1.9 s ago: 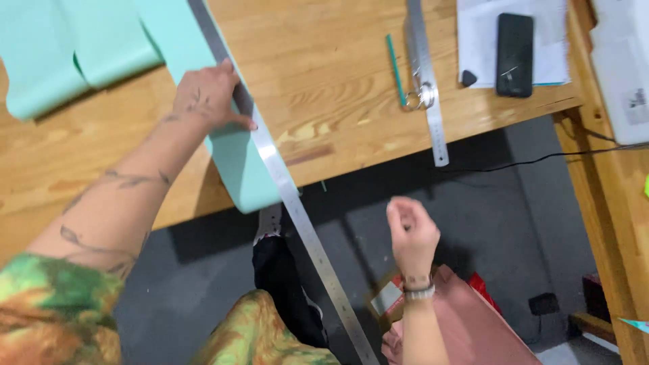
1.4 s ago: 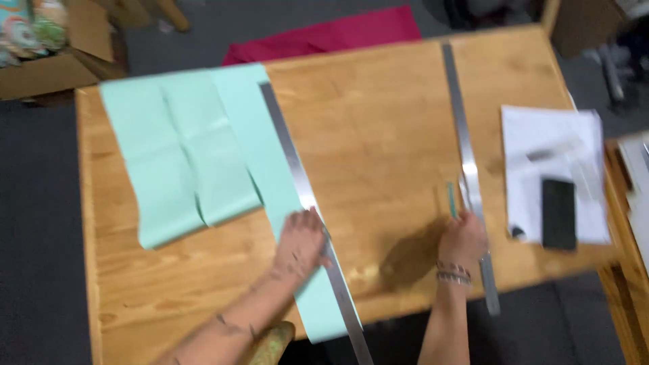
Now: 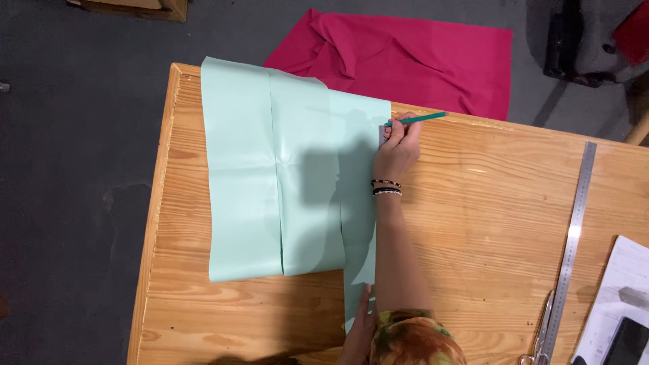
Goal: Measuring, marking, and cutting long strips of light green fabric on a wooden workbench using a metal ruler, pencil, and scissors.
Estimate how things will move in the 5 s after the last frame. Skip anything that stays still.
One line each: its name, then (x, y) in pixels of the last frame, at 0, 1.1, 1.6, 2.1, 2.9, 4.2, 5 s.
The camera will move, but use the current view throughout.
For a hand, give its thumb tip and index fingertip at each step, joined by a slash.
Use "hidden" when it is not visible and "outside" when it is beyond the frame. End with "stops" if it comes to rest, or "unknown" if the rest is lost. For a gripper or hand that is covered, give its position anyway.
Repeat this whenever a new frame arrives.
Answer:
long metal ruler: (382, 136) (391, 286) (373, 311) (362, 318) outside (381, 335) outside
green pencil: (416, 120) (459, 325) outside outside outside hidden outside
light green fabric: (299, 182) (299, 182) (299, 182) (299, 182) (299, 182) (299, 182) (311, 299)
left hand: (388, 320)/(401, 298) (392, 346)/(397, 292) (376, 352)/(378, 296) (366, 343)/(367, 297) outside/(368, 300) (393, 353)/(398, 293) (393, 344)/(401, 301)
right hand: (401, 125)/(398, 121) (432, 330)/(436, 334) unknown

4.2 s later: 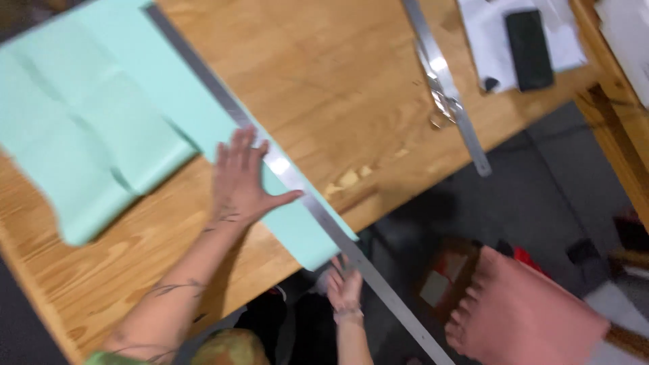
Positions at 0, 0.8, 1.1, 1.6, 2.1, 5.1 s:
long metal ruler: (309, 201) (325, 219) (334, 228) (336, 232) (336, 234) (298, 155)
green pencil: hidden (413, 319) (427, 327) (430, 329) (433, 329) hidden
light green fabric: (137, 122) (263, 228) (264, 235) (262, 238) (262, 240) (152, 116)
left hand: (299, 197)/(263, 142) (298, 191)/(269, 146) (294, 192)/(275, 152) (292, 195)/(276, 157) (291, 195)/(276, 159) (286, 140)/(240, 86)
right hand: (359, 256)/(344, 253) (388, 319)/(395, 321) (394, 314)/(399, 330) (396, 318)/(400, 321) (397, 318)/(402, 314) (354, 193)/(357, 188)

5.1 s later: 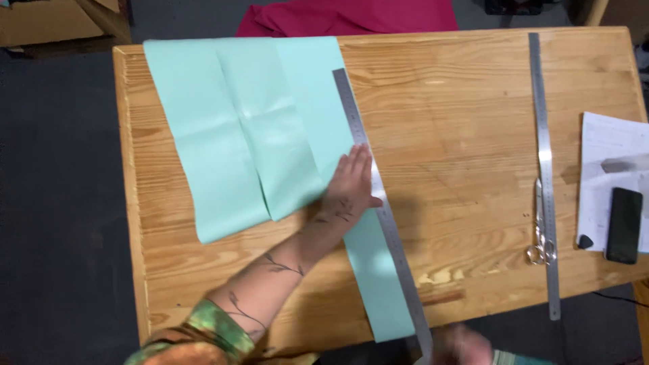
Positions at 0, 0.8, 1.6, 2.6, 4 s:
long metal ruler: (390, 231) (345, 78) (378, 197) (350, 256) (367, 318)
green pencil: hidden (377, 42) (437, 171) hidden outside
light green fabric: (274, 142) (274, 142) (274, 142) (328, 178) (335, 233)
left hand: (381, 210)/(368, 153) (351, 163)/(336, 142) (375, 190)/(368, 147) (330, 196)/(315, 165) (323, 237)/(332, 222)
right hand: (446, 299)/(450, 296) (354, 57)/(353, 52) (420, 141)/(425, 154) (387, 334)/(389, 324) outside

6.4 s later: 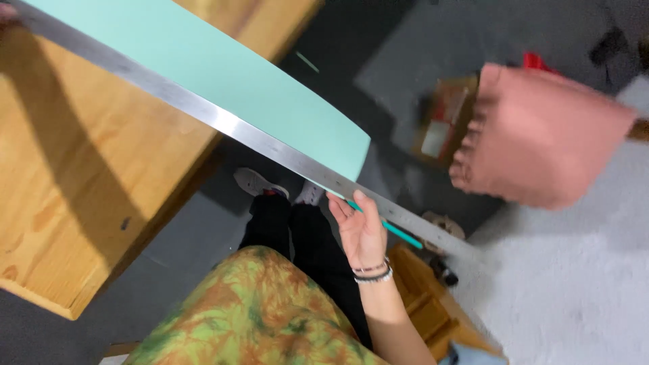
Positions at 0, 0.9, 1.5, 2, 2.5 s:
long metal ruler: (223, 122) (190, 97) (221, 121) stops
light green fabric: (198, 66) outside (166, 51) (178, 56) (174, 52)
left hand: (103, 25)/(44, 1) (38, 9)/outside (41, 16)/outside (39, 16)/outside (39, 16)/outside
right hand: (358, 195)/(353, 185) (369, 195)/(366, 193) (361, 202)/(355, 197) (362, 202)/(363, 212) (361, 201)/(361, 205)

